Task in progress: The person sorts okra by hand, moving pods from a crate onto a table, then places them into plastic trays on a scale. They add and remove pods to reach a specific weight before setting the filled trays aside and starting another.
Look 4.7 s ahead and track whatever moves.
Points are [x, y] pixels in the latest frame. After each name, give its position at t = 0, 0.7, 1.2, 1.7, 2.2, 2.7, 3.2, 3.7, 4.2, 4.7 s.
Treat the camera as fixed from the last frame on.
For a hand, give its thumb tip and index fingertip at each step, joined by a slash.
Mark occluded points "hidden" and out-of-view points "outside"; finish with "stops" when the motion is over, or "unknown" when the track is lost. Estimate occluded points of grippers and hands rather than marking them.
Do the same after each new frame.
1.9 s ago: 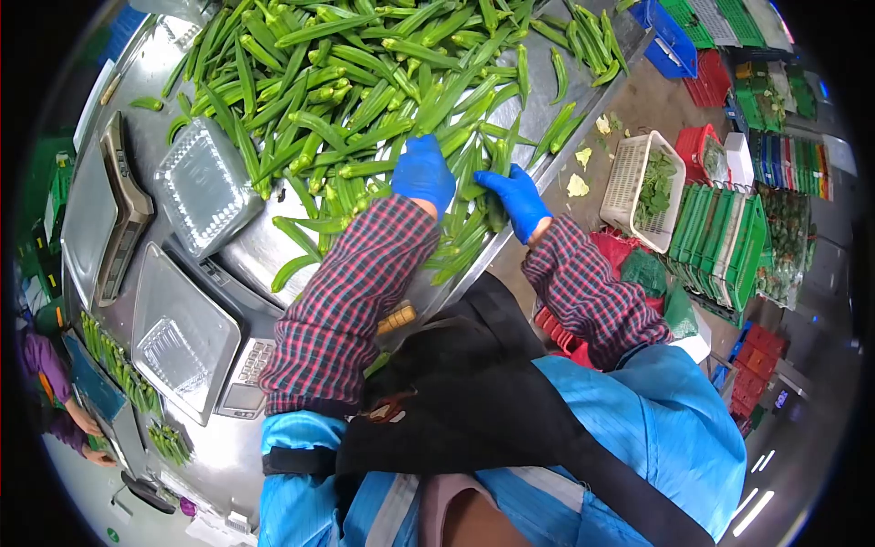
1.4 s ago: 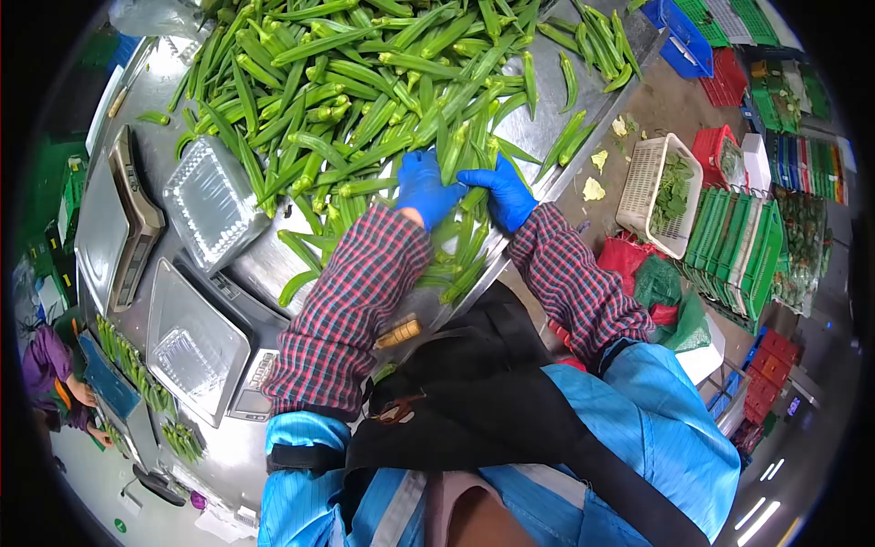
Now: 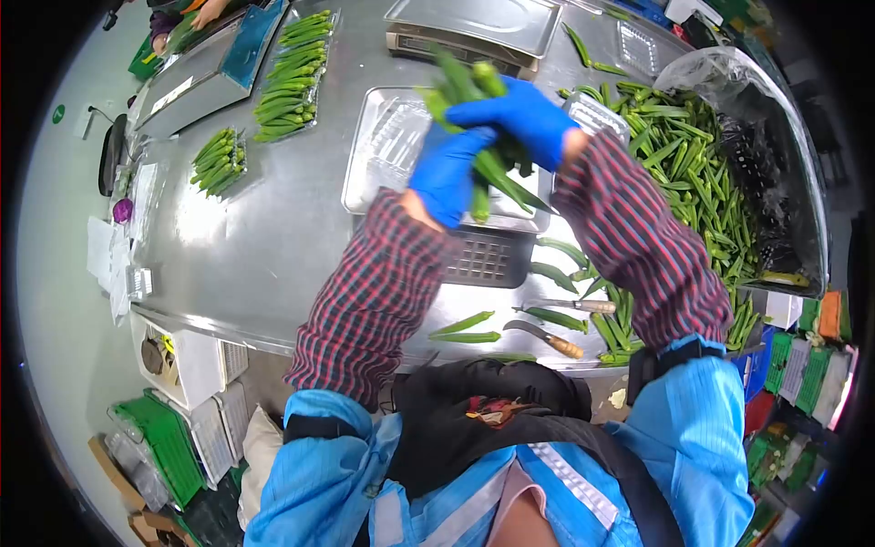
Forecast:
bunch of okra pods: [481, 126] [398, 133] [422, 154] stops
pointed okra pod: hidden [466, 111] [466, 111] [468, 108] [607, 190] hidden hidden hidden hidden hidden
pair of okra pods: hidden hidden hidden hidden hidden hidden [431, 161] [472, 109] [475, 146] [514, 123]
left hand: [494, 134]/[498, 113] [354, 146]/[344, 118] [394, 138]/[387, 117] [416, 191]/[430, 133] [394, 181]/[404, 117] [342, 188]/[326, 142] [391, 180]/[399, 153] [382, 158]/[382, 134] [360, 164]/[364, 144] [377, 134]/[364, 116]
right hand: [460, 119]/[465, 114] [454, 159]/[472, 136] [462, 181]/[467, 155] [462, 120]/[479, 121] [630, 176]/[634, 177] [589, 197]/[592, 176] [470, 173]/[468, 156] [470, 149]/[457, 134] [488, 171]/[475, 154] [523, 152]/[516, 145]

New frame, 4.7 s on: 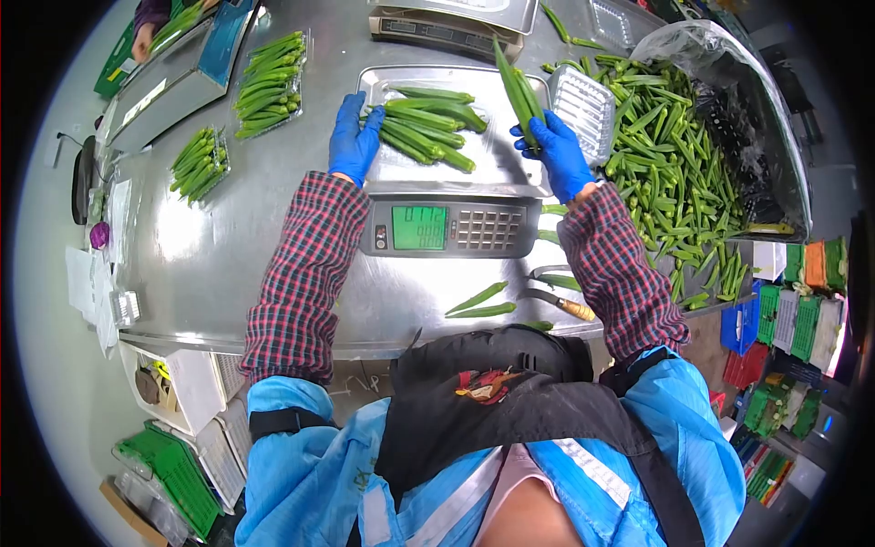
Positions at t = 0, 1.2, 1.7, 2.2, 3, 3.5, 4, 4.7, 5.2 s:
pair of okra pods: [520, 93] [638, 144] [634, 163] [628, 162] [638, 181] [637, 173] [351, 181] [313, 402] [322, 403]
long okra pod: hidden hidden [425, 116] [416, 105] [455, 257] [457, 351] [380, 440] [436, 496] [434, 491]
left hand: [379, 111]/[362, 96] [389, 153]/[375, 115] [374, 138]/[383, 119] [366, 99]/[370, 88] [409, 208]/[416, 193] [446, 322]/[459, 297] [375, 446]/[367, 416] [431, 505]/[416, 485] [430, 500]/[415, 480]
right hand: [531, 119]/[521, 114] [638, 161]/[632, 156] [637, 178]/[634, 172] [631, 179]/[628, 173] [638, 196]/[637, 189] [638, 195]/[634, 188] [385, 198]/[374, 195] [326, 398]/[323, 393] [335, 398]/[333, 393]

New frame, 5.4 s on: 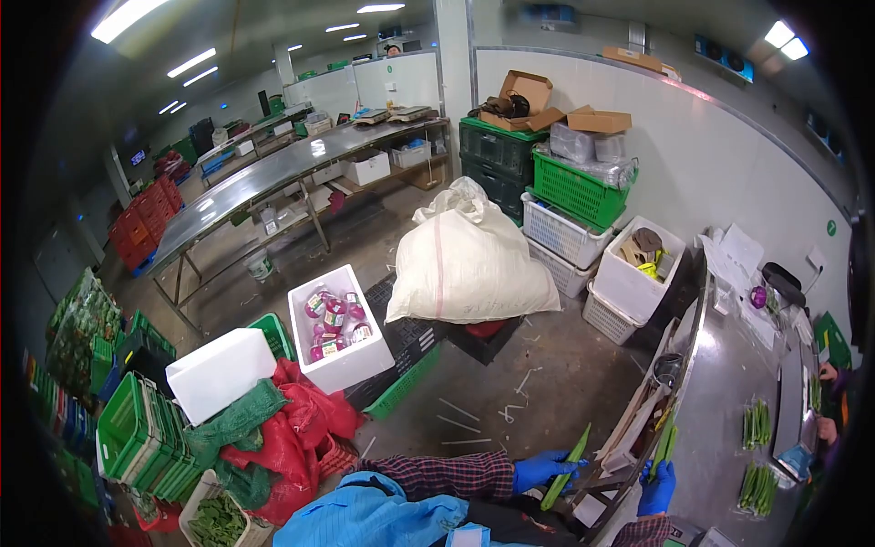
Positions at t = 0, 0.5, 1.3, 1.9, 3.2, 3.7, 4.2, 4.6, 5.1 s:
pair of okra pods: [664, 446] [658, 439] [672, 489] [674, 490] [664, 487] [677, 494] hidden hidden hidden
long okra pod: [566, 468] [566, 473] [621, 490] [626, 492] [620, 489] [616, 487] [612, 486] [615, 486] [600, 483]
left hand: [577, 465]/[585, 463] [577, 471]/[585, 469] [627, 491]/[632, 491] [635, 491]/[638, 492] [627, 491]/[630, 490] stops
right hand: [663, 461]/[659, 459] [653, 462]/[651, 456] [668, 503]/[666, 494] [668, 506]/[666, 499] [658, 502]/[656, 494] [671, 507]/[669, 500] unknown

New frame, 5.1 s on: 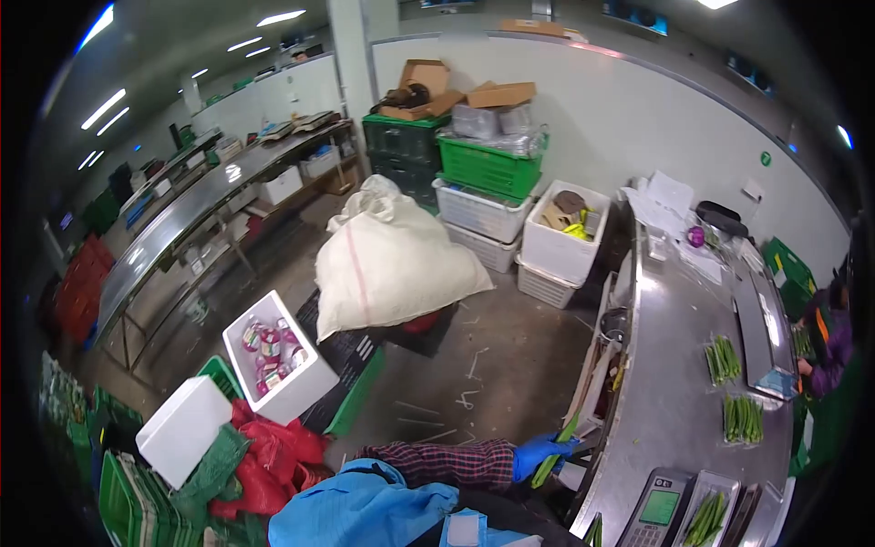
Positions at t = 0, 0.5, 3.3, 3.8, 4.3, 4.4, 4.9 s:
long okra pod: [564, 462] [545, 462] hidden hidden [613, 468] [630, 483] outside

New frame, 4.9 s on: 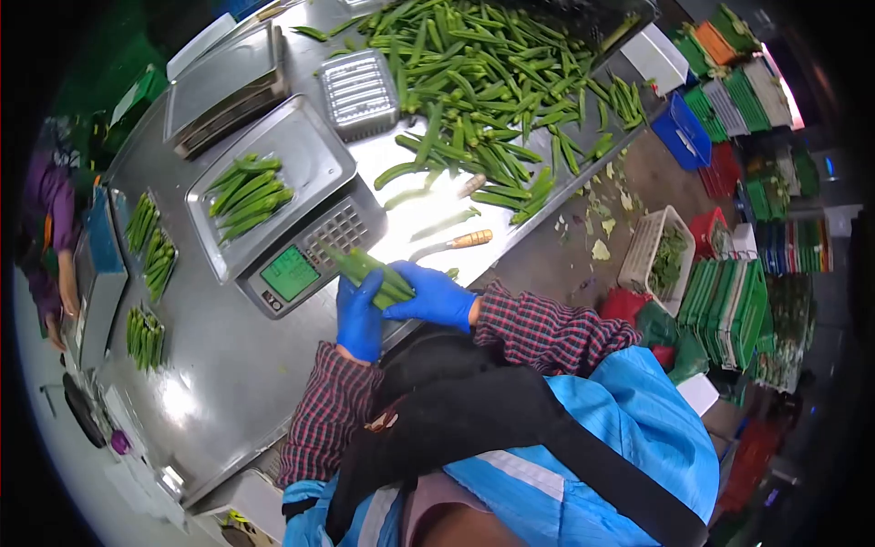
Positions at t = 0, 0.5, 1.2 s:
pair of okra pods: [372, 271] [535, 117] hidden
long okra pod: [358, 279] [528, 122] hidden
left hand: [378, 274]/[370, 256] [481, 171]/[478, 162] [447, 164]/[446, 158]
right hand: [388, 307]/[387, 270] [530, 142]/[535, 130] [460, 75]/[451, 74]

